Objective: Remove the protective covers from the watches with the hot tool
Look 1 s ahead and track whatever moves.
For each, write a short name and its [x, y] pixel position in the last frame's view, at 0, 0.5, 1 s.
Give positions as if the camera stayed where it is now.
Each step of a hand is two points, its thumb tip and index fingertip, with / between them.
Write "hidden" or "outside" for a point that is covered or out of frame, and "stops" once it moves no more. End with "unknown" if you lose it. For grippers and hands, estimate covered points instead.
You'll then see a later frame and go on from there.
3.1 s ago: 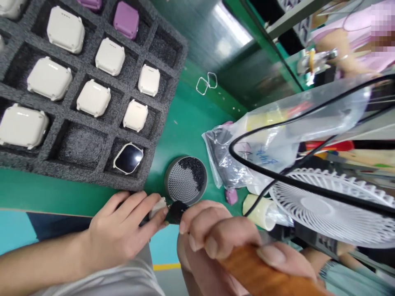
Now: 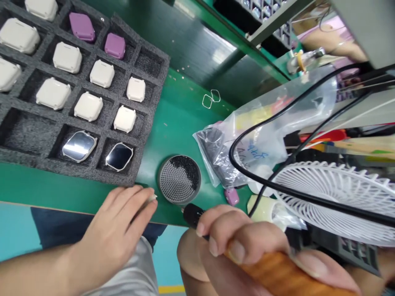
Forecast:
orange-handled tool with black tip: [259, 263] [215, 257] [215, 263]
left hand: [141, 218]/[159, 204] [156, 216]/[163, 209] [152, 218]/[162, 213]
right hand: outside/[301, 277] outside/[244, 279] [272, 294]/outside

